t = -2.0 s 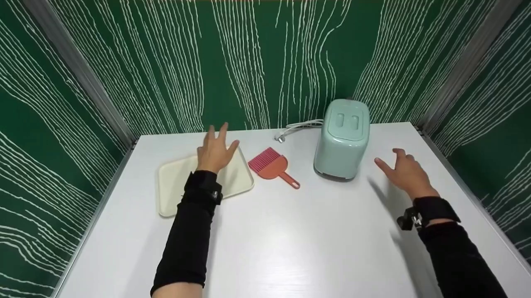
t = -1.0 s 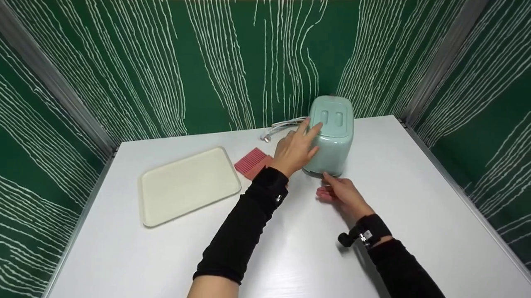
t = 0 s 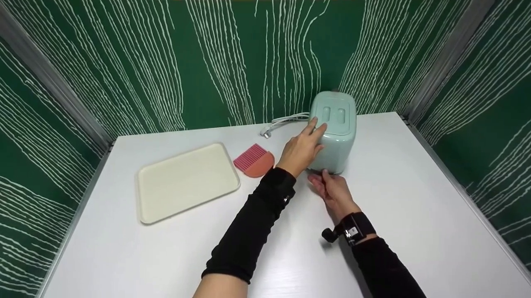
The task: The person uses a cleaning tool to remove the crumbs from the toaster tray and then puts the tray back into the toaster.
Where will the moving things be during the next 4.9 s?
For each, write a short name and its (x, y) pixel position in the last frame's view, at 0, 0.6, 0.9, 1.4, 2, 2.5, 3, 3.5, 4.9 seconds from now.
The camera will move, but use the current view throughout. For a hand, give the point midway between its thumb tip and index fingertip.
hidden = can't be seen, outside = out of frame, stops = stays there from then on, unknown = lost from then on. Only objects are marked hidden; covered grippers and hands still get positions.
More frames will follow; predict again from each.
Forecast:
right hand: (329, 170) (327, 170) (328, 171) (329, 172) (330, 175) (329, 178) (333, 176) (332, 177) (331, 190)

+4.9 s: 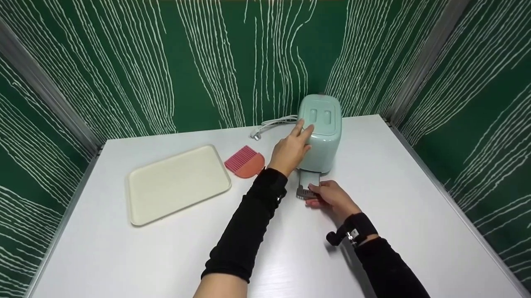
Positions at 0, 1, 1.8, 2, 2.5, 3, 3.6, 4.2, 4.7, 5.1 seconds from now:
metal toaster crumb tray: (309, 182) (310, 188) (313, 194) (314, 196) (313, 196) (294, 182) (270, 175) (263, 173) (247, 175) (232, 175)
left hand: (323, 134) (323, 135) (309, 143) (307, 152) (303, 176) (299, 190) (285, 184) (274, 182) (257, 182) (242, 182)
right hand: (319, 188) (321, 198) (324, 207) (325, 209) (326, 213) (307, 200) (282, 191) (277, 181) (280, 173) (277, 177)

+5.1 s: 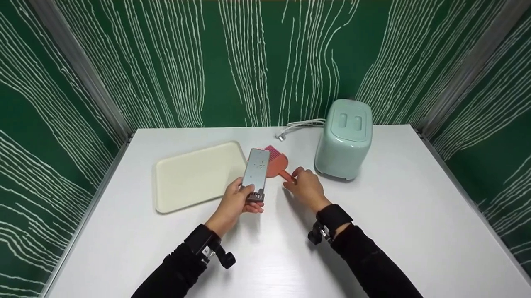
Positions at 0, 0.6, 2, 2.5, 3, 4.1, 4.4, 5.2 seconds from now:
metal toaster crumb tray: (256, 174) (236, 175) (202, 173) (201, 174) (192, 187) (198, 174) stops
orange hand brush with pink bristles: (275, 164) (269, 164) (264, 161) (235, 158) (201, 167) (214, 158) (220, 155) (226, 150)
left hand: (265, 182) (244, 182) (206, 181) stops
right hand: (299, 180) (300, 177) (292, 172) (269, 168) (243, 176) (251, 167) (254, 165) (261, 162)

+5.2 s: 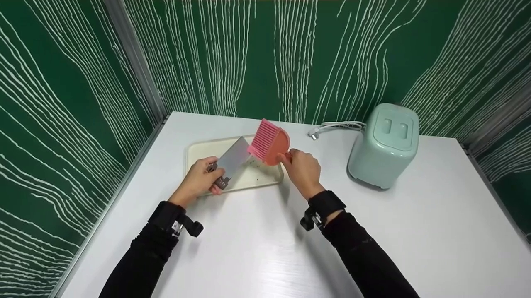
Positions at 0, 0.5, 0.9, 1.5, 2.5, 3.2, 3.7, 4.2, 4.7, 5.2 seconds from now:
metal toaster crumb tray: (232, 161) (231, 160) (230, 159) (228, 157) (238, 158) (236, 155) (235, 152) stops
orange hand brush with pink bristles: (271, 144) (278, 141) (266, 142) (255, 155) (273, 151) (280, 150) (261, 163) (263, 163) (263, 165) (262, 170)
right hand: (295, 159) (299, 156) (291, 158) (283, 168) (296, 163) (303, 164) (291, 174) (292, 175) (291, 178) (292, 181)

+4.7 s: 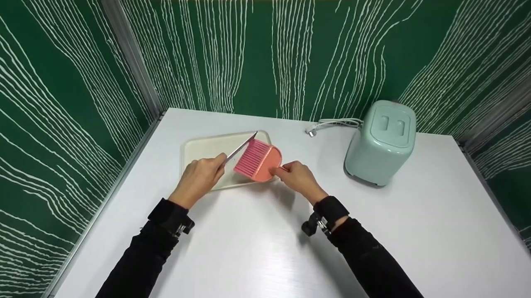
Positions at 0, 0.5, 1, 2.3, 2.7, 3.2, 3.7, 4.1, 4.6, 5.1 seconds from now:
orange hand brush with pink bristles: (261, 161) (260, 167) (245, 183) (257, 169) (263, 165) stops
right hand: (288, 175) (289, 178) (274, 190) (286, 179) stops

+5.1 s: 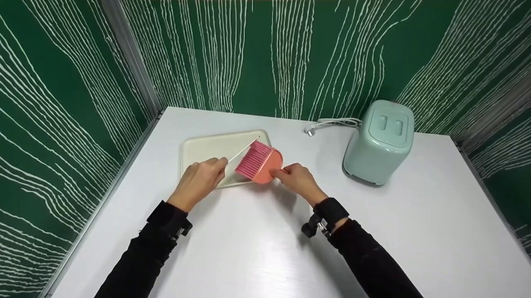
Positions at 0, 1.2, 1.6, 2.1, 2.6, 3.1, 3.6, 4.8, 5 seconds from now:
orange hand brush with pink bristles: (262, 163) (263, 162) (264, 163) (264, 165) (259, 162) (262, 160) (263, 163) (257, 176) (262, 172)

